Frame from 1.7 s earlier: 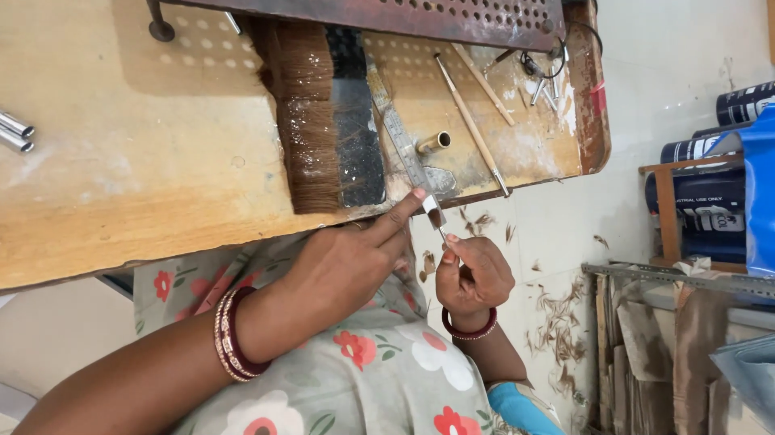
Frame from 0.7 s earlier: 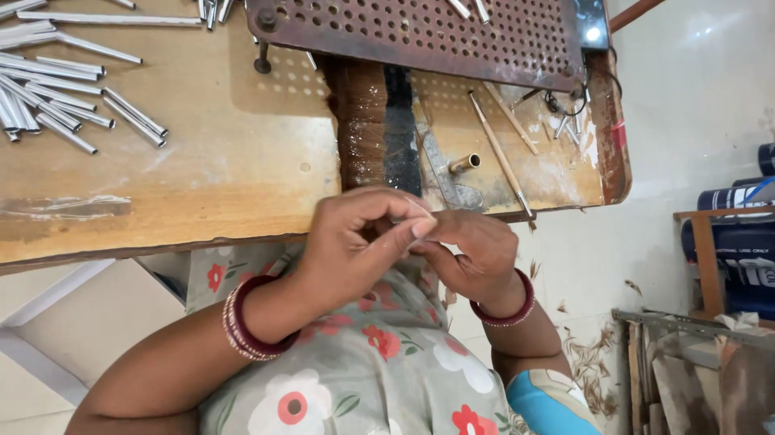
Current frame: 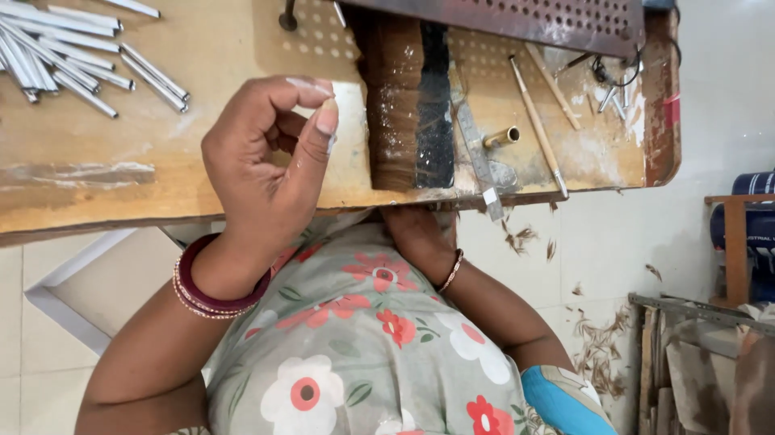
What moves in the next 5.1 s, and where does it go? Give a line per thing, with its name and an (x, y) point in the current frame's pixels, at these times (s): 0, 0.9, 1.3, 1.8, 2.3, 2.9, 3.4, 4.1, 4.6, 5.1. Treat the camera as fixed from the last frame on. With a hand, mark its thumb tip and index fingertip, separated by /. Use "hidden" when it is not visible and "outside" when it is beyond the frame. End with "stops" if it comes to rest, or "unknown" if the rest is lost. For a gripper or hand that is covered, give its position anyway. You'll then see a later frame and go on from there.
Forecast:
tuft of brown bristles: hidden hidden hidden (379, 162) (437, 175) (455, 217) (485, 233) (505, 158) (513, 146) (507, 138)
left hand: (325, 105)/(317, 101) (392, 202)/(396, 102) (370, 179)/(319, 83) (365, 183)/(366, 152) (369, 185)/(363, 172) (449, 223)/(440, 218) (473, 225)/(463, 225) (479, 162)/(518, 87) (476, 147)/(512, 76) (384, 192)/(393, 82)
right hand: (394, 215)/(379, 188) (434, 185)/(443, 157) (402, 195)/(414, 179) (386, 166)/(394, 162) (449, 180)/(455, 168) (449, 228)/(456, 208) (466, 248)/(475, 208) (515, 145)/(509, 145) (477, 203)/(532, 121) (479, 148)/(500, 138)

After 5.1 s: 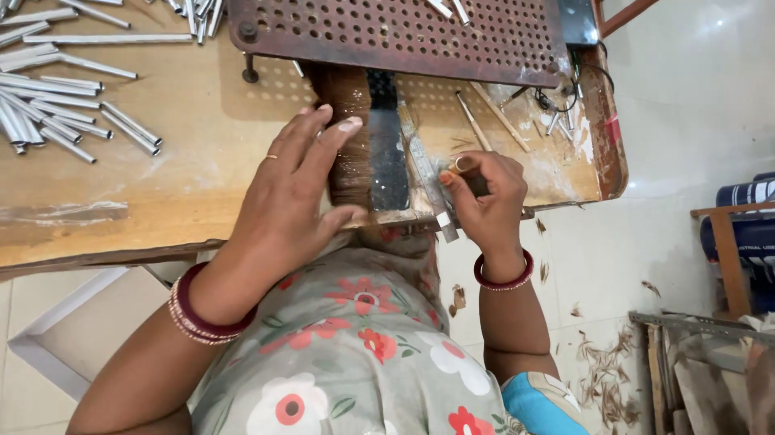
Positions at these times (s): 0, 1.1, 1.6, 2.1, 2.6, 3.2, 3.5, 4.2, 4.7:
silver metal ferrule: hidden hidden hidden hidden hidden hidden (304, 155) (413, 251) (411, 233)
tuft of brown bristles: (465, 164) (457, 158) (461, 213) (440, 223) (497, 210) (487, 209) (464, 215) (454, 223) (437, 234)
left hand: (357, 221)/(350, 128) (346, 174)/(315, 160) (438, 203)/(434, 184) (434, 218)/(426, 224) (180, 68)/(189, 62) (82, 1)/outside (324, 138)/(337, 120) (421, 261)/(423, 255) (400, 238)/(400, 220)
right hand: (442, 176)/(460, 166) (457, 151)/(467, 147) (496, 212)/(486, 206) (441, 233)/(451, 210) (501, 217)/(501, 204) (495, 216)/(496, 201) (475, 222)/(474, 206) (461, 227)/(459, 215) (455, 238)/(447, 226)

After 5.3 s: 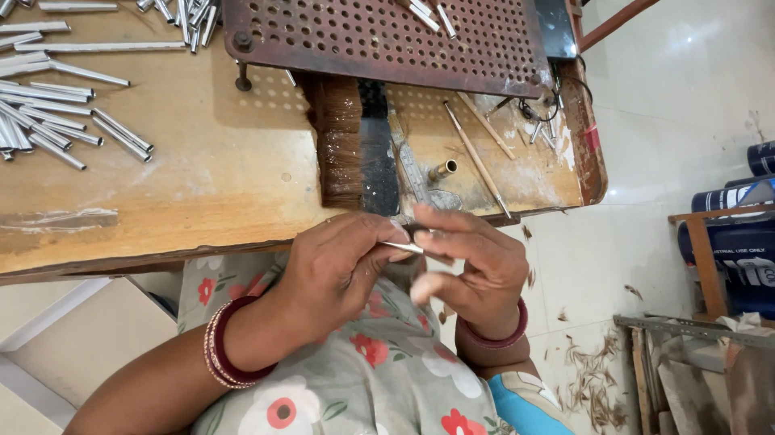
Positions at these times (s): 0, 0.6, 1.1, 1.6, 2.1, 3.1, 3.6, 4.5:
wooden stick with metal tips: (477, 160) (477, 160) (477, 160) (475, 161) (419, 237) (464, 153) stops
silver metal ferrule: (403, 247) (408, 251) (463, 235) (355, 200) (334, 188) (410, 255) (403, 267) (468, 248)
tuft of brown bristles: (434, 255) (430, 251) hidden hidden hidden hidden (388, 252) (465, 227)
left hand: (392, 251)/(395, 234) (401, 258)/(398, 242) (322, 205)/(333, 185) (358, 216)/(355, 206) (330, 195)/(336, 190) (402, 261)/(397, 243) (379, 240)/(381, 248) (415, 295)/(410, 269)
right hand: (413, 274)/(433, 229) (431, 322)/(443, 230) (469, 244)/(469, 230) (486, 159)/(495, 153) (428, 240)/(443, 233) (417, 269)/(424, 246) (404, 278)/(417, 261) (464, 264)/(478, 253)

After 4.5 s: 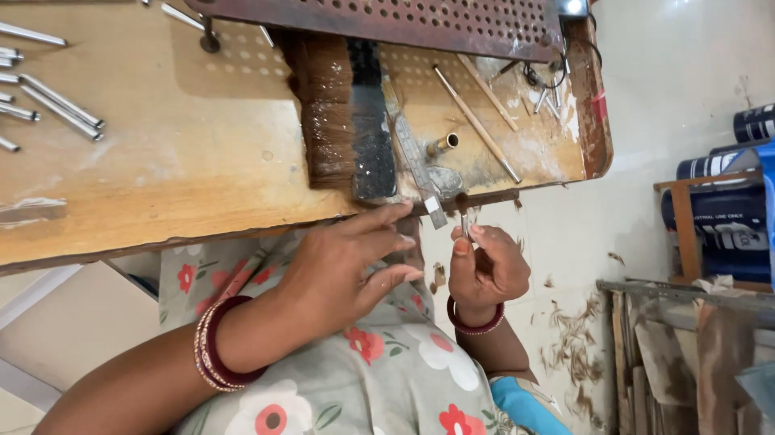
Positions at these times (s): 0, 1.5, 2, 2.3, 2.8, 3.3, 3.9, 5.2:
silver metal ferrule: (465, 226) outside hidden hidden hidden hidden hidden hidden
tuft of brown bristles: hidden hidden hidden hidden (324, 172) (384, 195) (465, 160) (447, 148)
left hand: (410, 277)/(404, 249) (310, 155)/(304, 109) (350, 195)/(304, 103) (262, 165)/(224, 108) (322, 185)/(314, 171) (379, 207)/(362, 209) (421, 167)/(409, 111) (309, 133)/(291, 145)
right hand: (461, 243)/(475, 230) (442, 22)/outside (369, 173)/(379, 154) (336, 179)/(338, 166) (338, 168)/(346, 162) (389, 203)/(403, 192) (481, 155)/(477, 152) (429, 155)/(447, 145)

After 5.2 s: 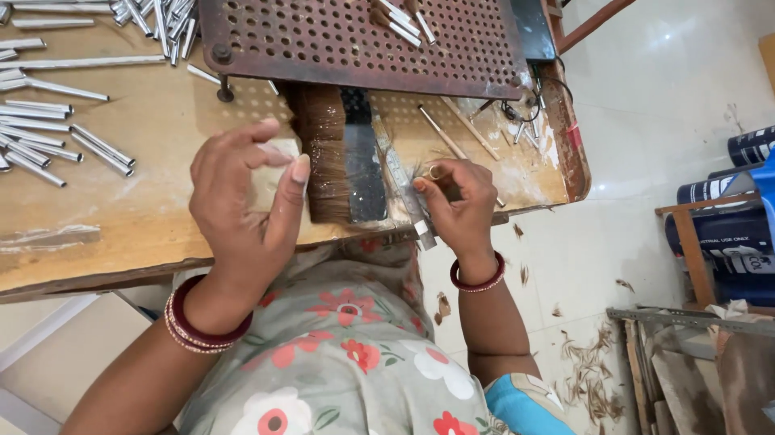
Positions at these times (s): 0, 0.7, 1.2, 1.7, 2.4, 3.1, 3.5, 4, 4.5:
small brass tube: (432, 175) (432, 166) (422, 161) stops
silver metal ferrule: (203, 75) (203, 75) (203, 75) (203, 75) (203, 75) (331, 183) (408, 249) (400, 229) (402, 238)
tuft of brown bristles: (436, 172) (438, 163) (432, 159) (435, 215) (420, 224) (455, 203) (437, 221) (420, 229) (417, 239)
left hand: (304, 166)/(289, 177) (264, 159)/(274, 168) (275, 161)/(283, 172) (415, 214)/(414, 208) (388, 207)/(379, 209) (178, 76)/(178, 48) (398, 241)/(405, 239) (381, 234)/(387, 220) (384, 241)/(388, 229)
right hand: (419, 179)/(435, 169) (415, 173)/(433, 170) (432, 155)/(439, 155) (463, 215)/(452, 209) (425, 221)/(431, 215) (462, 209)/(466, 199) (443, 224)/(441, 215) (441, 229)/(431, 218) (421, 239)/(428, 230)

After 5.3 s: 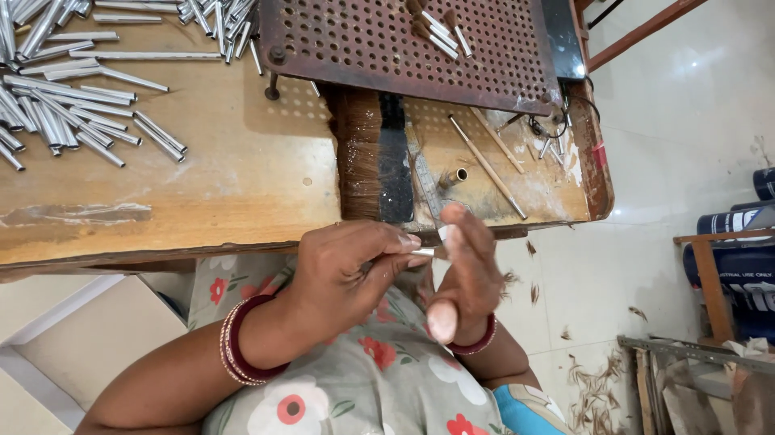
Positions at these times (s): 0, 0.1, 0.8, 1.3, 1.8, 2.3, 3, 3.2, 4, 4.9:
wooden stick with metal tips: (487, 166) (487, 166) (482, 165) (429, 245) (468, 182) (465, 173) stops
silver metal ferrule: (419, 251) (422, 253) (354, 211) (349, 196) (371, 213) (417, 263) (416, 272) (423, 260) (456, 267) hidden
tuft of brown bristles: hidden hidden hidden hidden (358, 203) (376, 224) (403, 254) (413, 243) (452, 252) hidden
left hand: (411, 254)/(407, 245) (413, 257)/(409, 245) (363, 219)/(358, 210) (346, 201)/(349, 192) (371, 216)/(368, 214) (407, 262)/(407, 245) (395, 239)/(396, 251) (407, 251)/(408, 251) (412, 307)/(411, 280) (343, 215)/(330, 188)
right hand: (444, 315)/(459, 227) (442, 330)/(459, 232) (484, 163)/(500, 161) (437, 249)/(452, 244) (475, 204)/(481, 195) (420, 278)/(425, 255) (418, 286)/(429, 271) (421, 281)/(431, 265) (467, 279)/(467, 270) (476, 127)/(480, 104)

